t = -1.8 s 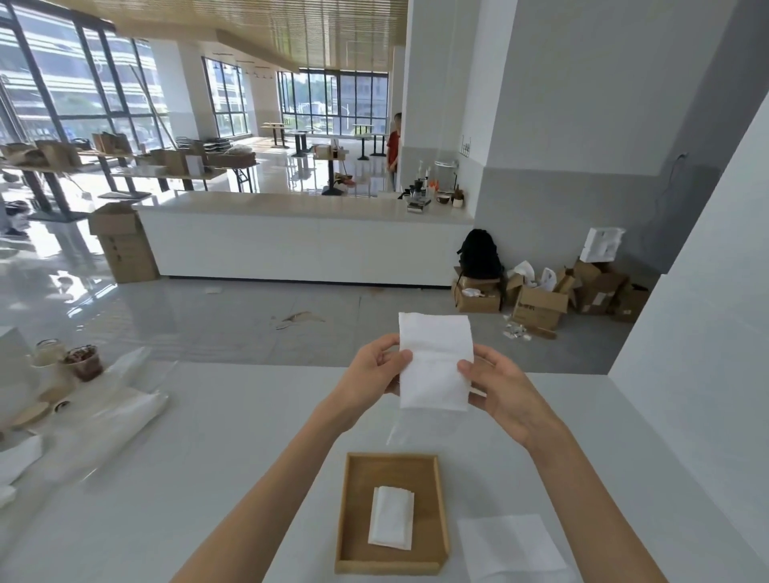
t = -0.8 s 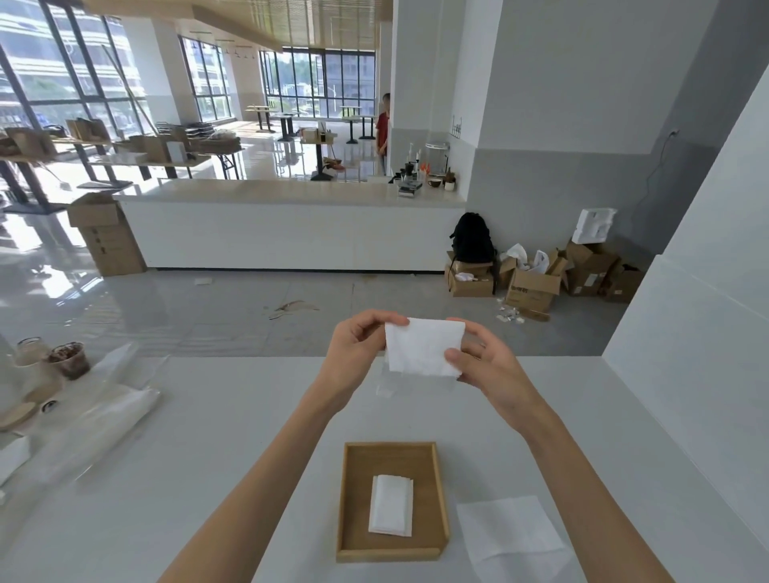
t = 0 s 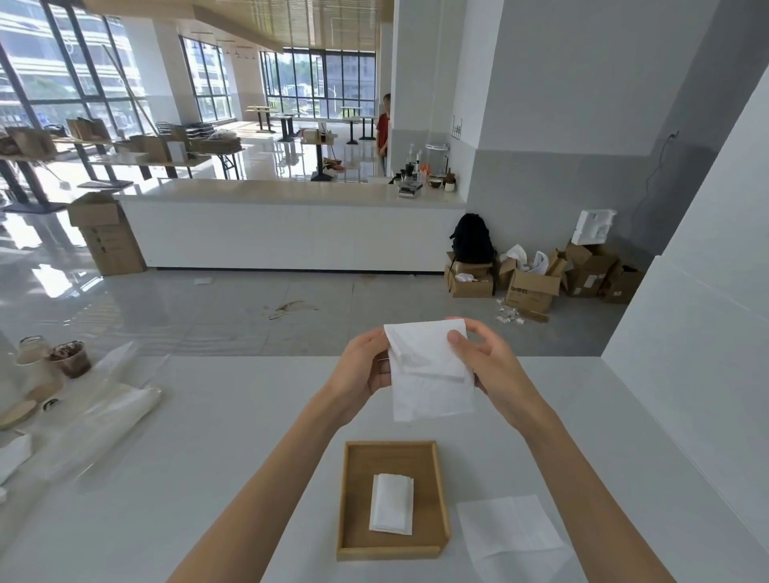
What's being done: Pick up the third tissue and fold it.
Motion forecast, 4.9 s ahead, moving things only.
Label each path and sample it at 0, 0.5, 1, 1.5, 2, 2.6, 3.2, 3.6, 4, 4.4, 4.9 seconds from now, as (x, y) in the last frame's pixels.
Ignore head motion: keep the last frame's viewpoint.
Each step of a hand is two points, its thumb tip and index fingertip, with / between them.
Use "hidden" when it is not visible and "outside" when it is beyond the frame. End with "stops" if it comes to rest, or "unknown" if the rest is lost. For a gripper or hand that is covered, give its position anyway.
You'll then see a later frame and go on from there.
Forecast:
white paper tissue: (430, 368) (423, 351) (425, 369) (428, 376) (412, 392) (428, 374) (427, 377) (427, 379) (424, 376) (429, 368) (440, 373)
left hand: (394, 335)/(418, 338) (389, 334)/(400, 331) (385, 333)/(407, 331) (389, 333)/(406, 338) (380, 353)/(393, 364) (383, 358)/(404, 357) (385, 345)/(409, 350) (393, 356)/(406, 346) (389, 341)/(403, 338) (404, 361)/(408, 345) (407, 363)/(419, 352)
right hand: (446, 334)/(445, 319) (424, 354)/(440, 304) (461, 340)/(450, 335) (452, 348)/(443, 329) (432, 355)/(417, 363) (454, 354)/(441, 353) (464, 353)/(445, 350) (462, 358)/(444, 351) (468, 356)/(444, 353) (452, 354)/(453, 326) (460, 364)/(452, 352)

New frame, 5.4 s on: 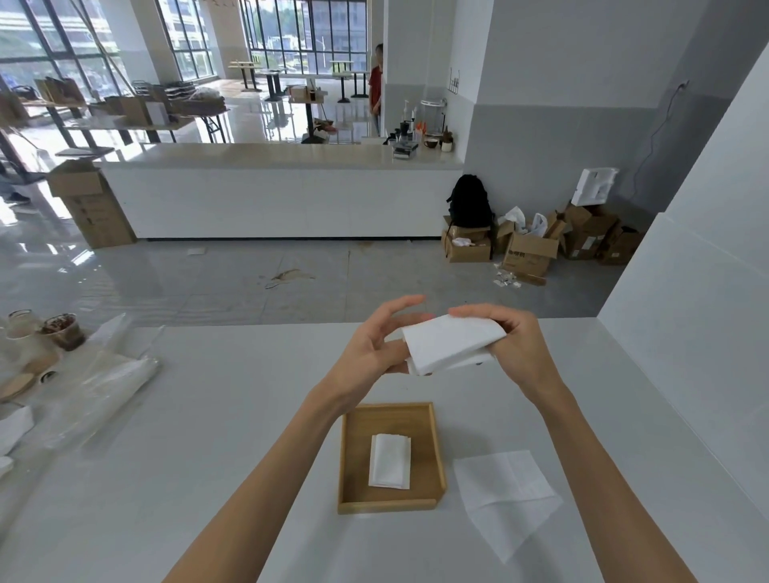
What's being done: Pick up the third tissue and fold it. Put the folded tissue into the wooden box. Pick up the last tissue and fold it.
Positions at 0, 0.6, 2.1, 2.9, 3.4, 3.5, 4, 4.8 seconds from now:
white paper tissue: (452, 343) (448, 335) (423, 392) (395, 464) (392, 461) (392, 456) (390, 463) (390, 463)
white paper tissue: (505, 498) (505, 498) (505, 498) (505, 498) (505, 498) (505, 498) (508, 503) (536, 391)
left hand: (416, 342)/(421, 300) (399, 321)/(417, 320) (411, 376)/(422, 386) (379, 462)/(386, 447) (380, 458)/(381, 454) (395, 461)/(397, 459) (489, 470)/(481, 455) (529, 368)/(534, 336)
right hand: (479, 339)/(454, 313) (474, 327)/(460, 323) (432, 368)/(431, 337) (406, 452)/(401, 448) (407, 458)/(405, 445) (432, 450)/(429, 445) (541, 502)/(550, 480) (597, 381)/(558, 386)

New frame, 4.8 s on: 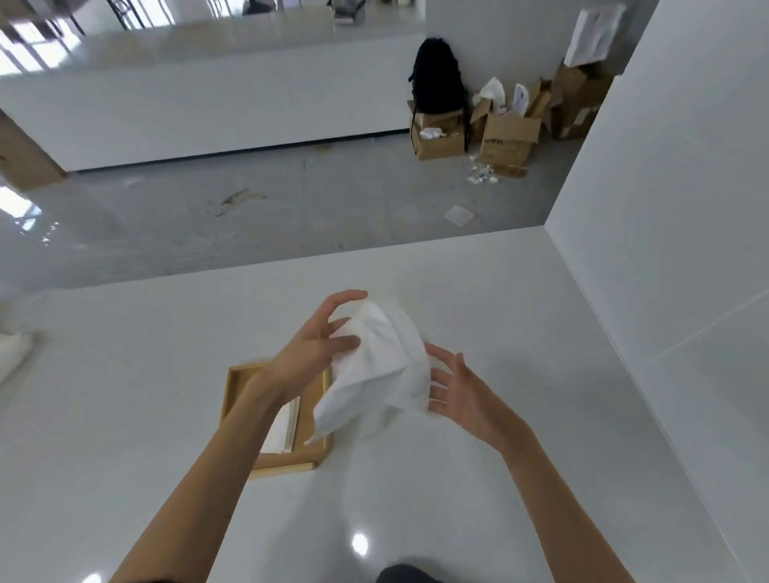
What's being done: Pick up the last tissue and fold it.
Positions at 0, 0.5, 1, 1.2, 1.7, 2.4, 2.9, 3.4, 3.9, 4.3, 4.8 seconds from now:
white paper tissue: (375, 367) (263, 438) (263, 472) (268, 484) (239, 443) (191, 367) (221, 404) (200, 360) (177, 389) (170, 380) (197, 375)
left hand: (359, 343)/(369, 299) (202, 407)/(236, 363) (124, 461)/(196, 440) (201, 498)/(162, 437) (138, 432)/(149, 422) (99, 383)/(99, 372) (177, 366)/(198, 349) (135, 357)/(139, 338) (93, 362)/(89, 364) (101, 353)/(101, 353) (134, 378)/(137, 338)
right hand: (442, 354)/(419, 349) (314, 410)/(310, 364) (294, 424)/(290, 380) (306, 429)/(302, 389) (287, 430)/(284, 409) (241, 332)/(236, 334) (210, 254)/(204, 258) (235, 352)/(229, 328) (211, 343)/(187, 343) (174, 350)/(189, 309) (188, 341)/(206, 286)

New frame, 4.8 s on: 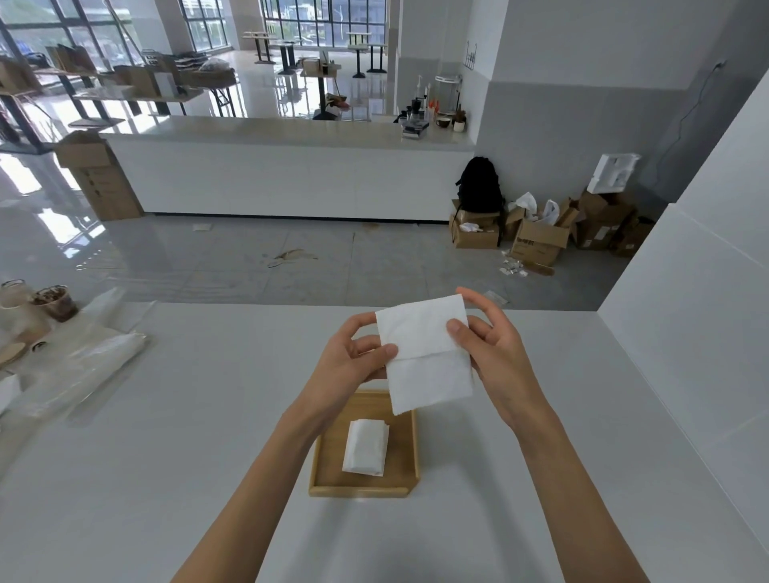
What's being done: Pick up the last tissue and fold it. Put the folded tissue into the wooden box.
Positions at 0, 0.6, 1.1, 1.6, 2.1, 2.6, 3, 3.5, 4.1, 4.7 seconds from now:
white paper tissue: (425, 353) (402, 359) (396, 362) (381, 363) (380, 398) (364, 417) (365, 404) (357, 369) (361, 419) (363, 426)
left hand: (394, 344)/(387, 320) (358, 344)/(368, 343) (357, 338)/(374, 336) (368, 358)/(370, 339) (365, 391)/(366, 389) (352, 416)/(335, 374) (355, 424)/(362, 382) (350, 393)/(355, 348) (356, 445)/(360, 403) (350, 457)/(363, 417)
right hand: (448, 321)/(459, 288) (427, 343)/(422, 339) (429, 338)/(417, 342) (411, 343)/(411, 311) (398, 364)/(400, 327) (387, 417)/(377, 387) (388, 426)/(384, 379) (375, 394)/(378, 347) (383, 449)/(377, 416) (370, 468)/(377, 431)

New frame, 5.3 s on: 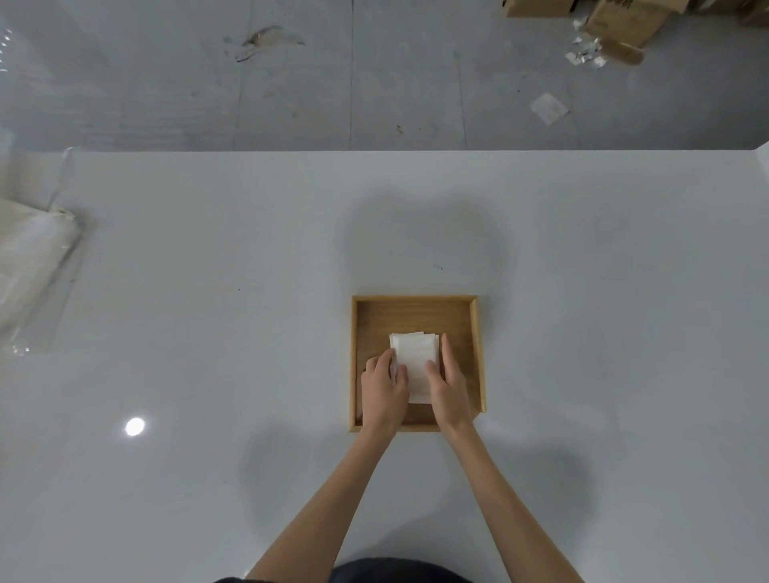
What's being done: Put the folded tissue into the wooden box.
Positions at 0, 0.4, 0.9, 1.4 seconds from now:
shallow square wooden box: (417, 363) (417, 363) (417, 334) (425, 370)
left hand: (399, 364)/(395, 351) (353, 389)/(346, 380) (356, 366)/(355, 357) (364, 333)/(353, 295)
right hand: (429, 359)/(445, 336) (477, 393)/(485, 379) (478, 363)/(485, 352) (497, 334)/(523, 289)

